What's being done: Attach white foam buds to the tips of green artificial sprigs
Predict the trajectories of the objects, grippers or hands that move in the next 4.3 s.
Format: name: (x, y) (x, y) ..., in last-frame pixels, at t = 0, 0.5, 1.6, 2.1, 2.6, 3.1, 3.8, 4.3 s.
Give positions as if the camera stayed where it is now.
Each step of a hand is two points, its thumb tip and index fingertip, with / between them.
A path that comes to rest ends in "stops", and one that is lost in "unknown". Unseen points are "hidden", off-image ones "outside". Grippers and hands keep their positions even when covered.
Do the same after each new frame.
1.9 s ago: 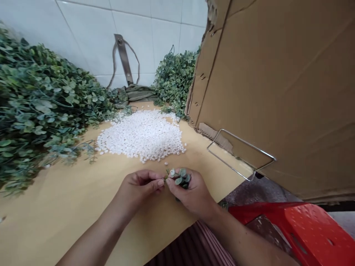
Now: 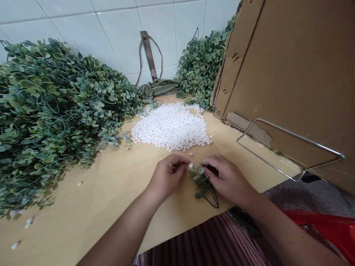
green artificial sprig: (202, 182) (204, 181) (204, 187) stops
white foam bud: (191, 154) hidden hidden hidden (196, 162) hidden hidden hidden
left hand: (184, 165)/(191, 164) (188, 157)/(195, 159) (200, 162)/(195, 159) (202, 163)/(196, 161) (203, 166)/(197, 159) (204, 167)/(198, 162) (206, 168)/(198, 166) (207, 169)/(198, 165)

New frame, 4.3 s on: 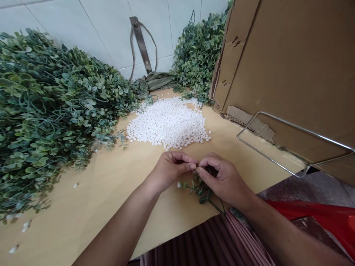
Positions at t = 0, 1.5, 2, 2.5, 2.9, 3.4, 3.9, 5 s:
left hand: (205, 169)/(196, 165) (203, 167)/(196, 164) (204, 170)/(197, 165) (202, 169)/(196, 167) (203, 167)/(196, 165) (201, 163)/(196, 162) stops
right hand: (199, 167)/(200, 174) (200, 168)/(200, 172) (200, 168)/(201, 174) (200, 167)/(202, 174) (199, 166)/(200, 173) (199, 165)/(198, 167) (200, 166)/(199, 170) (198, 164)/(197, 168)

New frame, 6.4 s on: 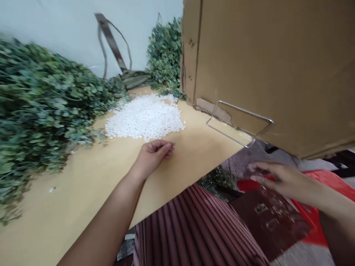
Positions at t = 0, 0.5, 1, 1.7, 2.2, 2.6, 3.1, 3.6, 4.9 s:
green artificial sprig: (90, 137) (90, 137) (90, 138) (114, 138) (163, 151) (166, 142) (182, 144) (175, 153) (173, 160)
left hand: (176, 146)/(175, 146) (73, 149)/(73, 143) (79, 140)/(86, 139) (104, 132)/(104, 132) (147, 142)/(145, 138) (164, 153)/(164, 148) (159, 147)/(161, 147) (154, 137)/(158, 138) (166, 142)/(165, 141)

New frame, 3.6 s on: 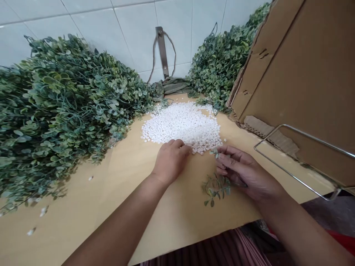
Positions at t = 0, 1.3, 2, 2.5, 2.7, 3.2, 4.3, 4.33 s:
green artificial sprig: (217, 182) (213, 189) (212, 188) (211, 189) (211, 189) (211, 189) stops
left hand: (188, 151)/(191, 152) (210, 165)/(204, 161) (207, 162)/(204, 159) (208, 164)/(204, 160) (209, 164)/(205, 160) (209, 164)/(204, 160) (209, 164)/(205, 164) (209, 165)/(205, 163)
right hand: (218, 156)/(215, 153) (210, 164)/(209, 173) (209, 164)/(206, 168) (210, 164)/(208, 170) (210, 165)/(209, 171) (211, 165)/(211, 172) (206, 167)/(204, 173) (206, 167)/(204, 173)

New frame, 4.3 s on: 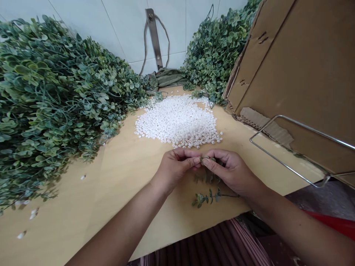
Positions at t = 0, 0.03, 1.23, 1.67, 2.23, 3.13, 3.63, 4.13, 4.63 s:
green artificial sprig: (208, 185) (209, 185) (207, 176) (202, 159) (211, 189) (207, 187) (213, 170) (220, 183) (207, 183)
right hand: (202, 161)/(200, 167) (202, 161)/(200, 167) (191, 164)/(199, 164) (187, 164)/(196, 161) (196, 159)/(201, 162) (201, 157)/(202, 161) (214, 142)/(220, 154) (270, 134)/(265, 173) (198, 164)/(195, 161)

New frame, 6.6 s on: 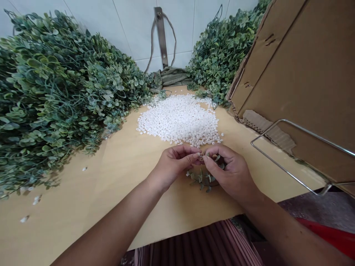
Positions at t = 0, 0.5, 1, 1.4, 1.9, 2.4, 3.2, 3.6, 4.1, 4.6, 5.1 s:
white foam bud: (187, 174) (187, 175) (187, 176) (187, 176) (188, 176) (188, 176) (188, 177) (188, 177) (188, 180) (189, 181) (188, 175)
left hand: (202, 156)/(199, 153) (203, 157)/(200, 154) (203, 157)/(199, 155) (203, 156)/(199, 155) (203, 156)/(199, 155) (204, 156)/(198, 155) (204, 158)/(197, 157) (204, 161)/(200, 155) (207, 163)/(199, 160) (202, 162)/(199, 158) (198, 157)/(198, 153)

